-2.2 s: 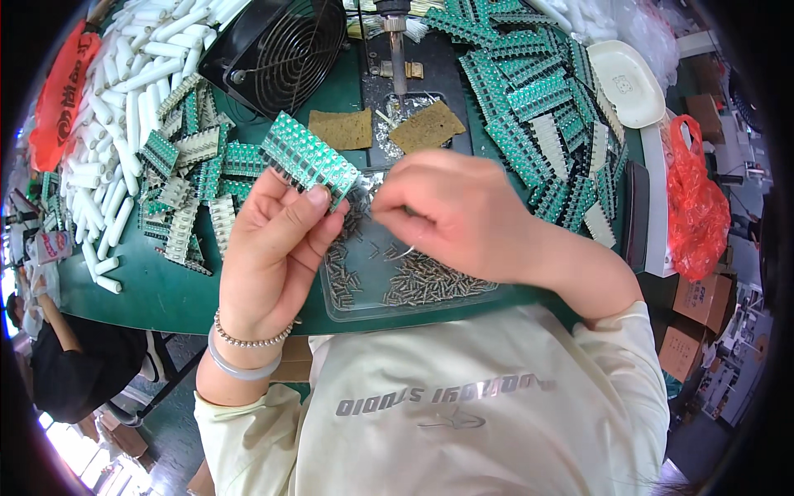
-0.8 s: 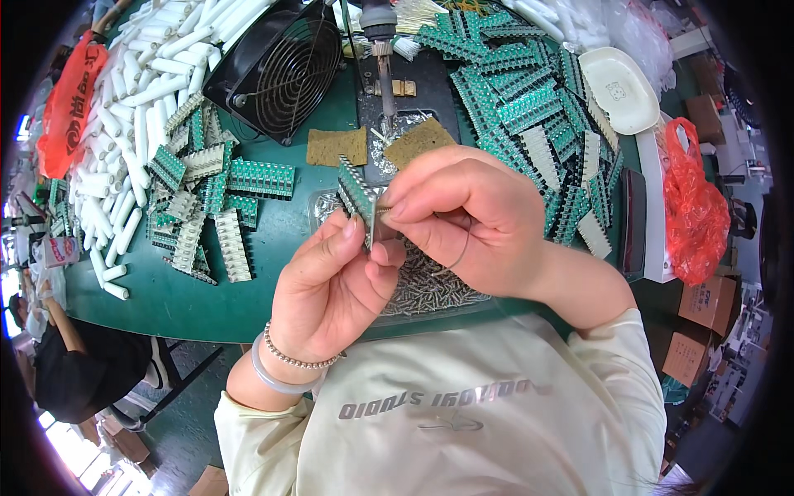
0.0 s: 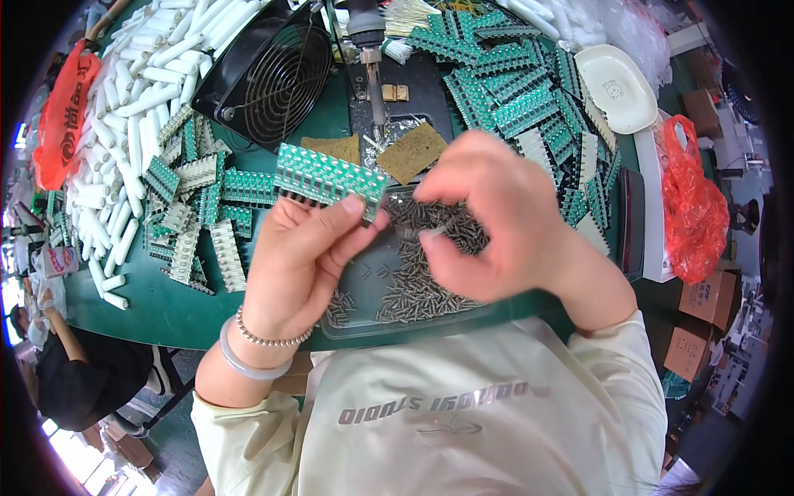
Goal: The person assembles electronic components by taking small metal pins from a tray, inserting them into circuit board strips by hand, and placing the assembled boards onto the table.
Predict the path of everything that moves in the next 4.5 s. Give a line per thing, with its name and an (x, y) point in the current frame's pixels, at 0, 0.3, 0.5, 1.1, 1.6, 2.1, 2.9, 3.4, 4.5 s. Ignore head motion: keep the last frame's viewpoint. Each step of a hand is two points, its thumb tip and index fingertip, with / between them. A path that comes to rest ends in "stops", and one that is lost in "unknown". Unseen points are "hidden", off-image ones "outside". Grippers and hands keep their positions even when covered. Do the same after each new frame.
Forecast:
green circuit board strip: (330, 181) (331, 152) (337, 146) (336, 138) (333, 135) (336, 136) (306, 150) (323, 204) (345, 214)
thin solder wire: (437, 231) (407, 168) (399, 168) (396, 157) (394, 154) (392, 160) hidden hidden hidden
left hand: (346, 202)/(364, 191) (357, 172)/(367, 164) (365, 166)/(372, 155) (363, 158)/(375, 149) (358, 155)/(373, 150) (362, 156)/(373, 158) (335, 172)/(345, 168) (292, 230)/(339, 206) (344, 236)/(358, 221)
right hand: (435, 209)/(428, 194) (431, 176)/(425, 166) (419, 175)/(416, 162) (417, 164)/(412, 156) (414, 161)/(409, 153) (416, 166)/(411, 155) (392, 280)/(390, 268) (392, 238)/(378, 224) (415, 235)/(407, 224)

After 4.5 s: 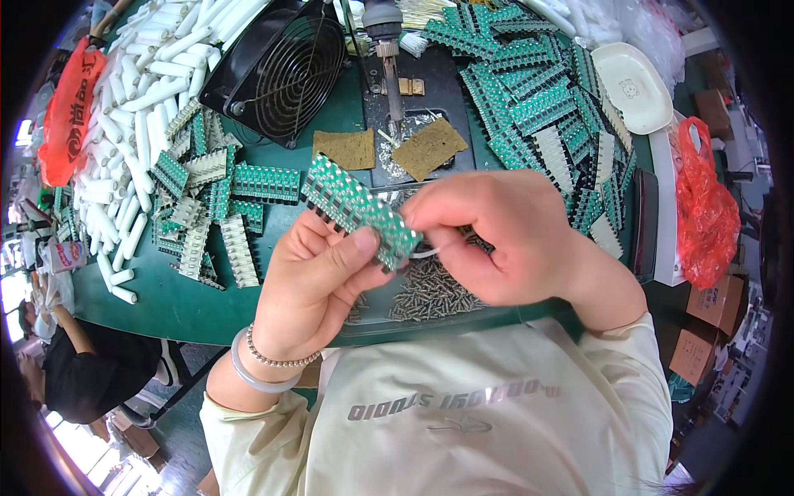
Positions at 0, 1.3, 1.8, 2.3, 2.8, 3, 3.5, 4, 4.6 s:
green circuit board strip: (360, 211) (362, 125) (360, 124) (331, 137) (304, 151) (291, 161) (303, 164) (301, 167) (292, 170)
left hand: (359, 234)/(373, 218) (375, 140)/(385, 142) (374, 140)/(384, 147) (346, 149)/(351, 152) (309, 173)/(315, 162) (284, 184)/(295, 161) (301, 192)/(299, 167) (306, 191)/(310, 165) (297, 193)/(302, 172)
right hand: (432, 233)/(424, 223) (439, 152)/(436, 141) (437, 151)/(436, 142) (418, 269)/(423, 255) (414, 303)/(406, 291) (423, 270)/(421, 259) (403, 283)/(381, 265) (402, 286)/(393, 271) (408, 279)/(404, 267)

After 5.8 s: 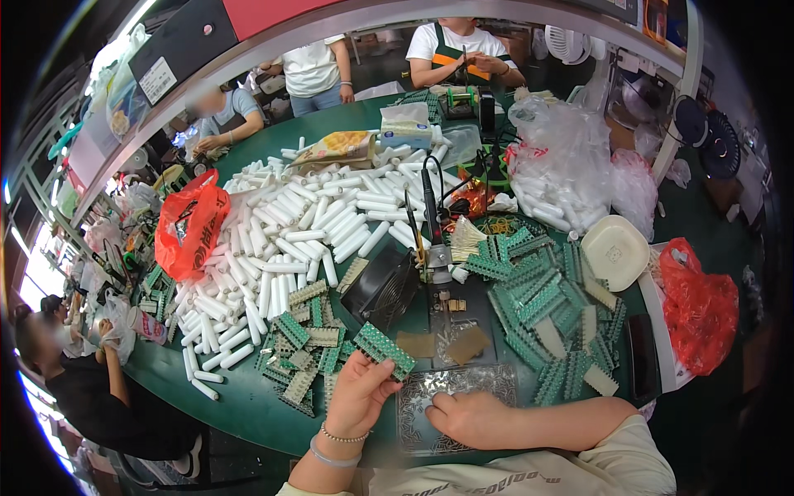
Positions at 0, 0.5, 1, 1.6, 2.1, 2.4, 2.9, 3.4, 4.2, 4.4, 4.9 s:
green circuit board strip: (383, 351) (390, 391) (421, 409) (402, 433) (417, 428) (425, 399) (430, 403) (427, 410) (417, 372) (419, 357) (430, 340)
thin solder wire: hidden (456, 435) (462, 451) (478, 424) (472, 426) (471, 432) (467, 440) (467, 449) (460, 385) (458, 364) (458, 350)
small metal spring pin: hidden hidden hidden (452, 396) (446, 399) (438, 407) hidden hidden hidden hidden hidden
left hand: (386, 363)/(387, 352) (375, 408)/(402, 389) (412, 425)/(433, 409) (403, 426)/(392, 423) (404, 424)/(400, 423) (405, 402)/(432, 390) (418, 419)/(445, 408) (426, 420)/(446, 405) (414, 381)/(423, 373) (423, 363)/(427, 364) (433, 347)/(435, 343)
right hand: (450, 424)/(447, 417) (451, 412)/(443, 407) (437, 433)/(446, 425) (453, 403)/(464, 398) (451, 402)/(459, 396) (446, 412)/(454, 403) (440, 427)/(452, 417) (444, 432)/(454, 429) (473, 379)/(470, 374) (468, 369)/(467, 363) (463, 354)/(467, 348)

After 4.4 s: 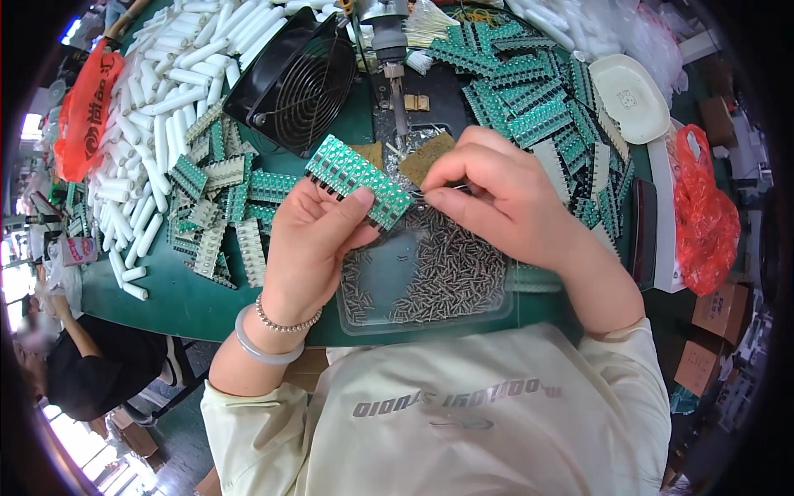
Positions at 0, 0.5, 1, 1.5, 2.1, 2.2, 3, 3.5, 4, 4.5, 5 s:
green circuit board strip: (359, 182) (376, 154) (380, 144) (378, 142) (377, 143) (378, 143) (322, 162) (353, 221) (384, 249) (392, 233) (380, 179)
thin solder wire: (424, 193) (422, 169) (433, 158) (430, 154) (428, 158) (425, 157) (414, 223) (405, 272) (438, 311) (451, 237) (423, 193)
left hand: (365, 192)/(371, 194) (382, 165)/(384, 159) (387, 153)/(379, 161) (383, 151)/(369, 159) (387, 150)/(366, 161) (388, 151)/(367, 162) (320, 175)/(312, 174) (330, 226)/(368, 214) (366, 253)/(400, 252) (379, 237)/(405, 212) (383, 185)/(393, 174)
right hand: (440, 203)/(439, 194) (431, 178)/(438, 167) (438, 165)/(440, 156) (435, 159)/(437, 153) (433, 161)/(436, 155) (438, 165)/(440, 155) (410, 264)/(403, 253) (417, 252)/(403, 237) (404, 279)/(412, 274) (425, 230)/(418, 212) (443, 199)/(439, 188)

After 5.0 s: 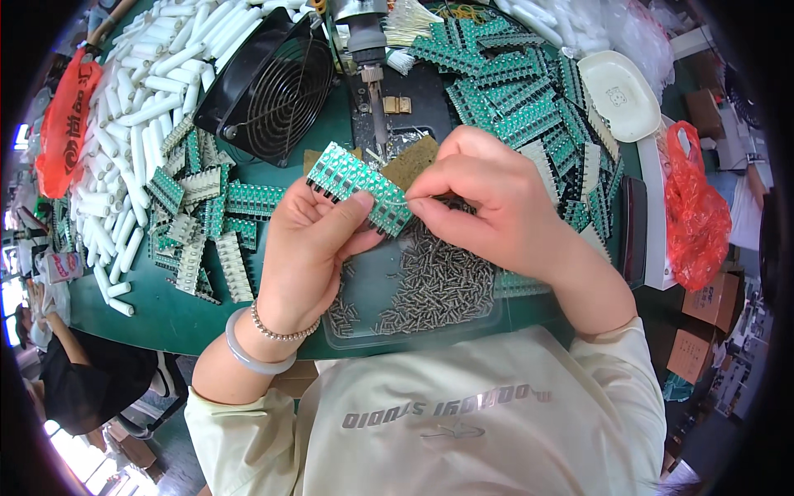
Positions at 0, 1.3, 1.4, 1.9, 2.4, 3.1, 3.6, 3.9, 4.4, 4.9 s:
green circuit board strip: (361, 188) (362, 157) (362, 155) (366, 159) (297, 175) (299, 198) (354, 254) (353, 262) (373, 266) (375, 222)
thin solder wire: (407, 202) (403, 166) (404, 166) (404, 174) (384, 285) (380, 291) (426, 292) (424, 288) (420, 281) (421, 220)
left hand: (365, 194)/(374, 182) (359, 161)/(362, 162) (360, 161)/(363, 161) (366, 165)/(352, 173) (291, 185)/(289, 177) (276, 204)/(293, 193) (335, 256)/(370, 253) (338, 261)/(369, 251) (351, 260)/(375, 231) (358, 219)/(379, 204)
right hand: (428, 208)/(424, 196) (423, 174)/(433, 173) (423, 173)/(433, 172) (432, 187)/(434, 176) (395, 264)/(383, 254) (395, 269)/(388, 258) (385, 265)/(403, 249) (383, 270)/(415, 254) (398, 261)/(424, 247) (438, 213)/(431, 202)

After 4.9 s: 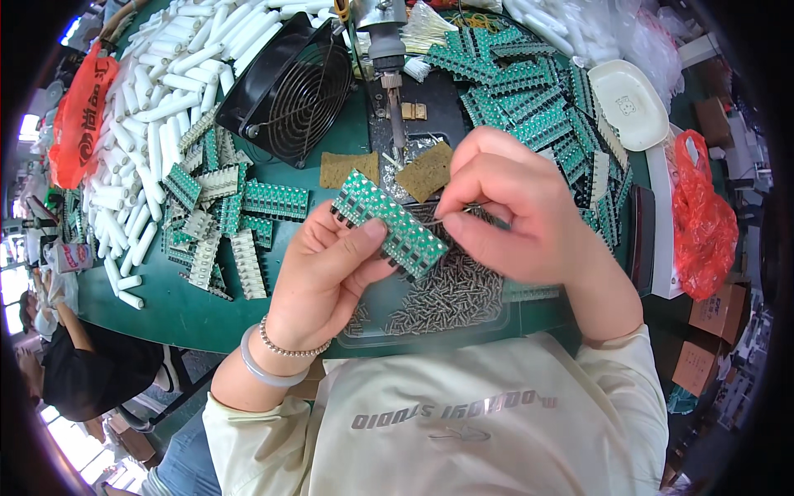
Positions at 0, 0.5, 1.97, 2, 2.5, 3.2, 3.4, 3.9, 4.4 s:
green circuit board strip: (390, 224) (387, 175) (365, 166) (359, 169) (300, 185) (343, 242) (359, 267) (376, 283) (375, 283)
thin solder wire: (434, 223) (413, 182) (434, 207) (435, 224) (390, 290) (424, 262) (429, 287) (434, 297) (433, 313)
left hand: (374, 221)/(394, 207) (387, 175)/(387, 175) (365, 167)/(360, 175) (356, 169)/(350, 177) (283, 189)/(288, 183) (313, 226)/(352, 224) (338, 249)/(379, 241) (366, 257)/(405, 236) (379, 288)/(407, 275)
right hand: (451, 216)/(444, 206) (434, 192)/(437, 182) (451, 200)/(452, 186) (450, 216)/(450, 203) (406, 270)/(392, 253) (420, 255)/(407, 243) (408, 274)/(406, 263) (404, 281)/(437, 270) (398, 294)/(443, 287)

